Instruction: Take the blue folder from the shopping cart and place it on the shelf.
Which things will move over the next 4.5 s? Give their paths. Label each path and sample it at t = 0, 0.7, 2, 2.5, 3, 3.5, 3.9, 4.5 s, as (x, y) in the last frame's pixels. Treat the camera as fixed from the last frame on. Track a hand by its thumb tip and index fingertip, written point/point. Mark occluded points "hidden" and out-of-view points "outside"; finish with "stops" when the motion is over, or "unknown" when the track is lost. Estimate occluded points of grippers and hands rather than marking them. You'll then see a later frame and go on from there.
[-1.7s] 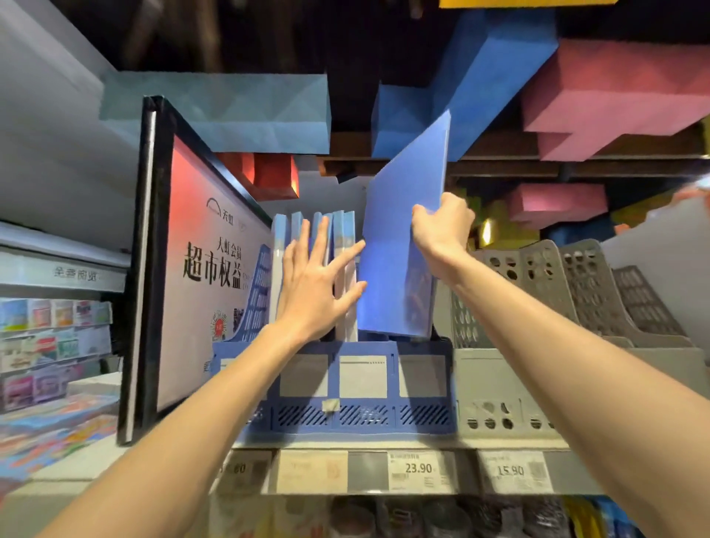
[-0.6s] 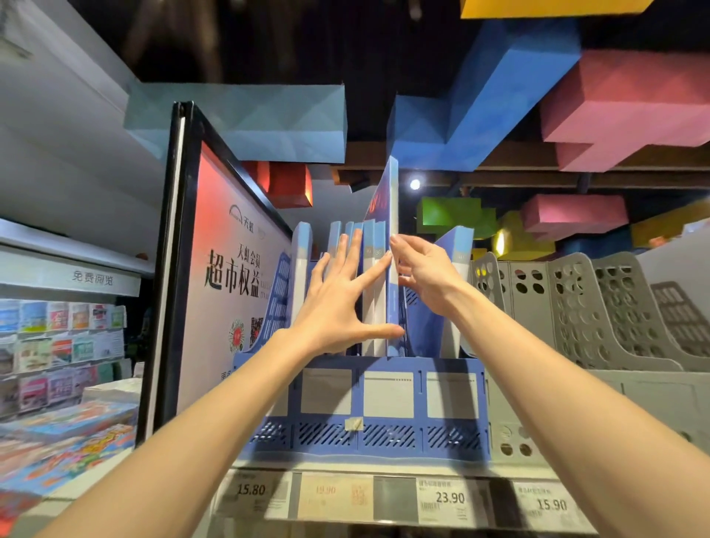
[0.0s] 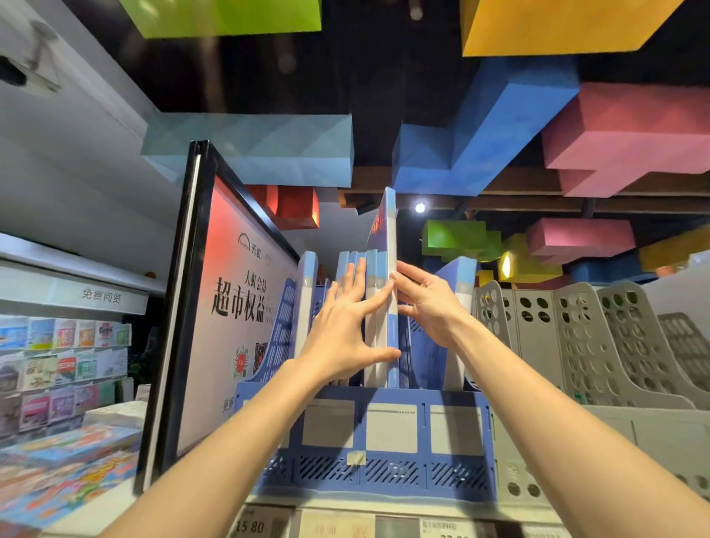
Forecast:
blue folder: (387, 283) (385, 298) (412, 317) (412, 317) hidden hidden hidden hidden
left hand: (402, 351)/(395, 273) (395, 352)/(391, 279) (372, 315)/(370, 305) (242, 381)/(250, 387) outside outside unknown
right hand: (390, 274)/(386, 262) (387, 301)/(387, 280) (423, 334)/(420, 333) (306, 384)/(298, 389) outside outside unknown

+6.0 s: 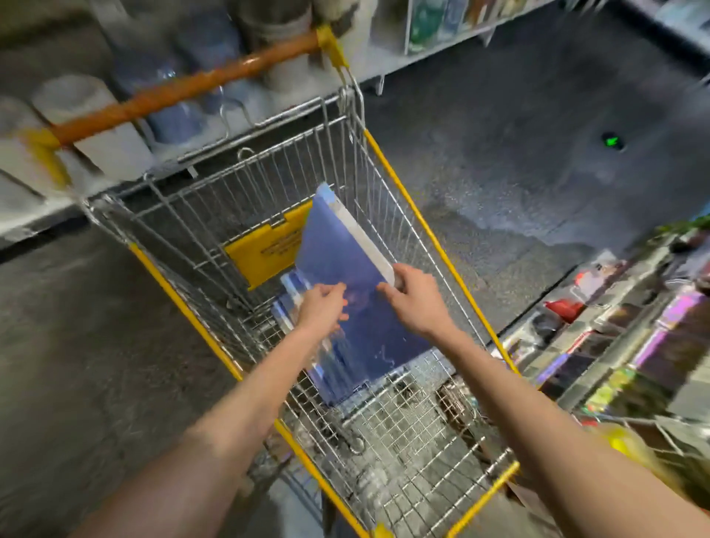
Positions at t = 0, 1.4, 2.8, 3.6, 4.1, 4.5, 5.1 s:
pair of blue folders: (357, 288) (371, 282) (416, 262) (445, 247) (434, 249) (428, 234) (416, 217)
left hand: (342, 284)/(343, 292) (346, 283)/(339, 258) (418, 197)/(408, 231) (429, 184)/(435, 223) (432, 181)/(415, 215) (414, 174)/(420, 204) (400, 161)/(414, 184)
right hand: (382, 285)/(396, 292) (364, 294)/(379, 284) (413, 264)/(419, 274) (456, 260)/(444, 254) (443, 279)/(430, 249) (437, 273)/(421, 239) (419, 262)/(413, 228)

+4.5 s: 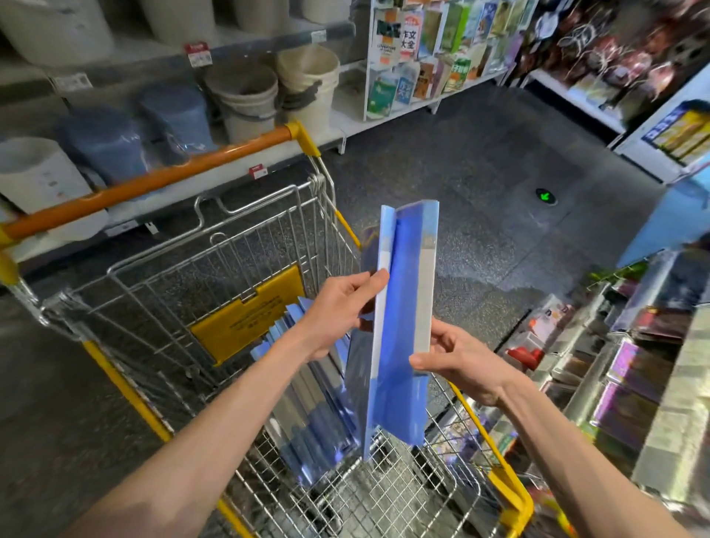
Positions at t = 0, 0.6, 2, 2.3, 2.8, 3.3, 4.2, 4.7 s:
pair of blue folders: (399, 327) (388, 312) outside hidden hidden hidden hidden hidden
left hand: (385, 276)/(391, 299) (371, 263)/(385, 282) unknown
right hand: (410, 366)/(393, 329) (393, 355)/(385, 317) unknown

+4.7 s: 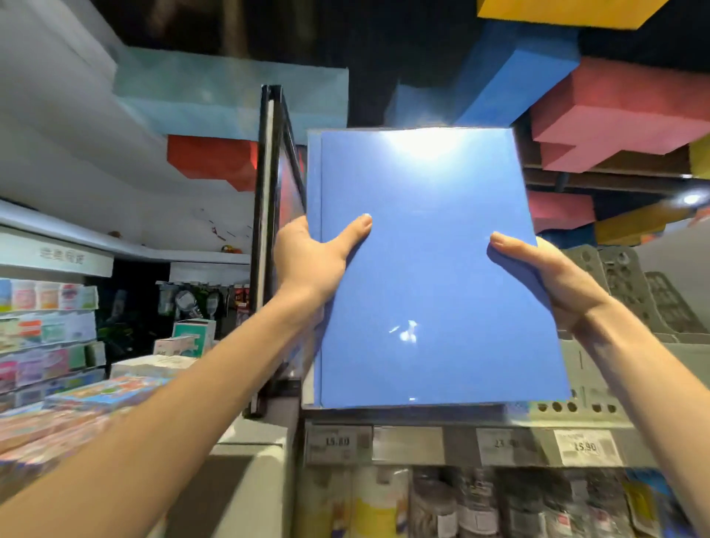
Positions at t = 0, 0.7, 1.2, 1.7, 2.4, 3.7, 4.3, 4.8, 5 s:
pair of blue folders: (430, 268) (531, 218) (534, 204) (518, 182) (456, 196) (398, 241) (398, 242) (390, 242) (394, 252)
left hand: (372, 218)/(352, 226) (394, 262)/(381, 239) (409, 271)/(391, 225) (384, 268)/(387, 216) (383, 265)/(387, 222) (406, 309)/(393, 225) (399, 305)/(390, 227) (397, 300)/(386, 227) (396, 299)/(387, 227)
right hand: (489, 245)/(465, 240) (563, 191)/(564, 178) (565, 172)/(571, 156) (540, 152)/(548, 151) (472, 176)/(473, 170) (406, 220)/(386, 233) (411, 261)/(398, 262) (392, 298)/(394, 280) (406, 262)/(408, 256)

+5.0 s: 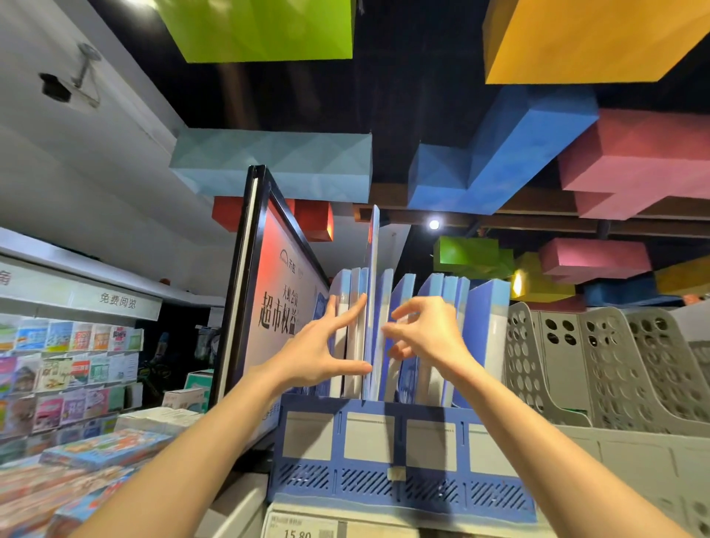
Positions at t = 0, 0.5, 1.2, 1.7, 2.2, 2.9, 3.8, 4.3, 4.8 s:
pair of blue folders: (376, 316) (371, 303) (374, 307) (377, 333) (381, 332) (381, 332) hidden hidden hidden
left hand: (374, 369)/(367, 291) (372, 369)/(365, 294) (375, 376)/(365, 296) (377, 368)/(367, 296) (372, 364)/(367, 295) (372, 363)/(365, 304) outside outside outside
right hand: (388, 328)/(392, 320) (362, 303)/(363, 317) (380, 315)/(372, 327) (386, 328)/(380, 320) (386, 330)/(397, 322) (390, 346)/(396, 348) outside outside outside

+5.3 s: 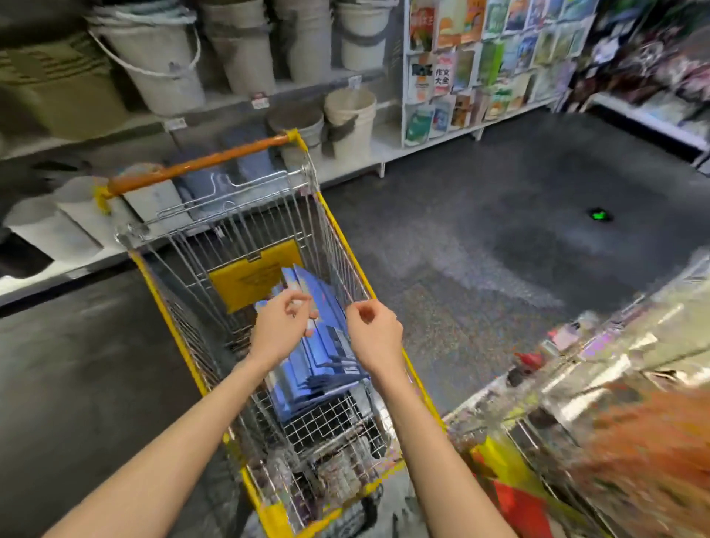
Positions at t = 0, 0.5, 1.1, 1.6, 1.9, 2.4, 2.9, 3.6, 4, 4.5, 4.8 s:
pair of blue folders: (327, 322) (327, 322) (339, 336) (350, 328) (345, 330) (332, 327) (332, 304) (366, 276) (367, 282) (364, 284) (361, 283)
left hand: (307, 300)/(311, 299) (283, 303)/(286, 304) (284, 293)/(288, 293) (305, 260)/(304, 282) (317, 274)/(311, 285) (301, 254)/(299, 277) (274, 219)/(241, 265) (275, 190)/(238, 224) (270, 200)/(251, 224) (259, 198)/(285, 212) (266, 198)/(276, 209)
right hand: (353, 309)/(348, 313) (300, 323)/(319, 327) (302, 308)/(322, 308) (329, 303)/(330, 304) (299, 302)/(306, 300) (289, 275)/(298, 268) (305, 269)/(290, 274) (299, 229)/(291, 233) (298, 233)/(290, 222) (260, 223)/(280, 219) (268, 227)/(281, 221)

